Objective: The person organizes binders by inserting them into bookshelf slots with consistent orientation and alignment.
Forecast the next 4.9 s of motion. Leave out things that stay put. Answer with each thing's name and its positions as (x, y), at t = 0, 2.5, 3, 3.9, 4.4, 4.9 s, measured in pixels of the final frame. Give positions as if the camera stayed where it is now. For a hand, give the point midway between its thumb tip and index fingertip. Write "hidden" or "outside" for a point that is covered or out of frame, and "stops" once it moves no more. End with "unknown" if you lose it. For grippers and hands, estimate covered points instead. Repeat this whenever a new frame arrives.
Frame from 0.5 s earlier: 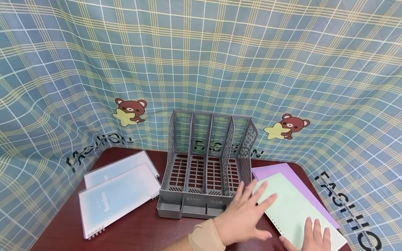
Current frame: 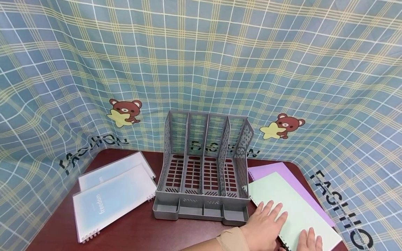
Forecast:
green ring binder notebook: (291, 208) (293, 207) (297, 209) (311, 194) (313, 176) (321, 166)
left hand: (284, 230) (286, 224) (294, 219) (244, 153) (197, 135) (161, 130)

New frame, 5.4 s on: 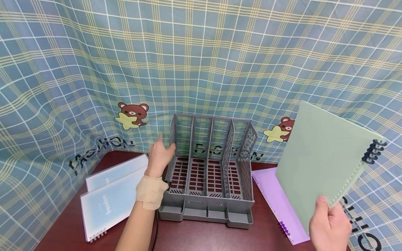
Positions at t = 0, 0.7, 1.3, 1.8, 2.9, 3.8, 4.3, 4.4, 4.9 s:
green ring binder notebook: (325, 163) (317, 151) (290, 142) (263, 147) (253, 149) (248, 151) (248, 153) stops
left hand: (166, 138) (171, 141) (172, 145) (172, 145) (171, 141) stops
right hand: (321, 202) (304, 196) (273, 179) (256, 181) (245, 176) (242, 179) (241, 181) (241, 182) (241, 185)

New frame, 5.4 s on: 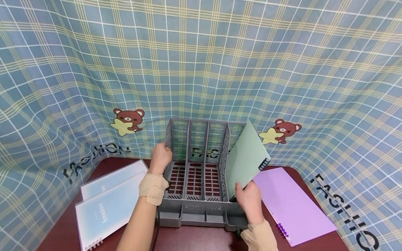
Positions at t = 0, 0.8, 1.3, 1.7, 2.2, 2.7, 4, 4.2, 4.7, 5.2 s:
left hand: (168, 150) (168, 150) (167, 142) (171, 135) (203, 135) (242, 152) (297, 219) (287, 215) (278, 209) (278, 215)
right hand: (240, 185) (246, 187) (257, 180) (289, 182) (298, 189) (296, 196) (292, 217) (290, 217) (286, 216) (287, 216)

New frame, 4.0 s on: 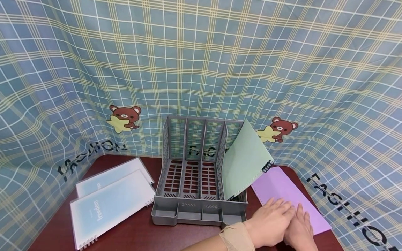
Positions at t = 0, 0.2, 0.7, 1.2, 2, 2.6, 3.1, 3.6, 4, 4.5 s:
purple ring binder notebook: (286, 197) (286, 197) (287, 198) (288, 199) (289, 200) (289, 202) (289, 203) stops
left hand: (292, 219) (283, 214) (274, 209) (274, 214) stops
right hand: (288, 216) (286, 216) (282, 216) (282, 215) (280, 222) (287, 222) (291, 224) (291, 226) (289, 220) (290, 220)

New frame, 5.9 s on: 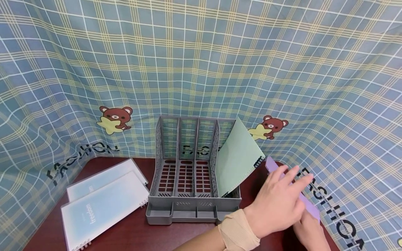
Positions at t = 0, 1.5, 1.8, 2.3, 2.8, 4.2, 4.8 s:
purple ring binder notebook: hidden (332, 168) (343, 164) (349, 163) hidden (277, 122) (250, 132)
left hand: (305, 186) (165, 127) (157, 128) (155, 130) (156, 135) (157, 138) (156, 138)

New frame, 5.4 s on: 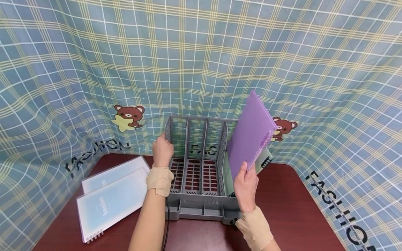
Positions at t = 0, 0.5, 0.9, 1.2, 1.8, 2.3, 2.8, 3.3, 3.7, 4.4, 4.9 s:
purple ring binder notebook: (250, 139) (243, 142) (242, 144) (241, 146) (238, 148) (237, 152) (241, 154) (241, 154) (240, 154) (242, 155) (244, 155)
right hand: (246, 161) (241, 162) (239, 163) (234, 170) (231, 176) (230, 179) (232, 182) (235, 182) (237, 182) (235, 181) (242, 182)

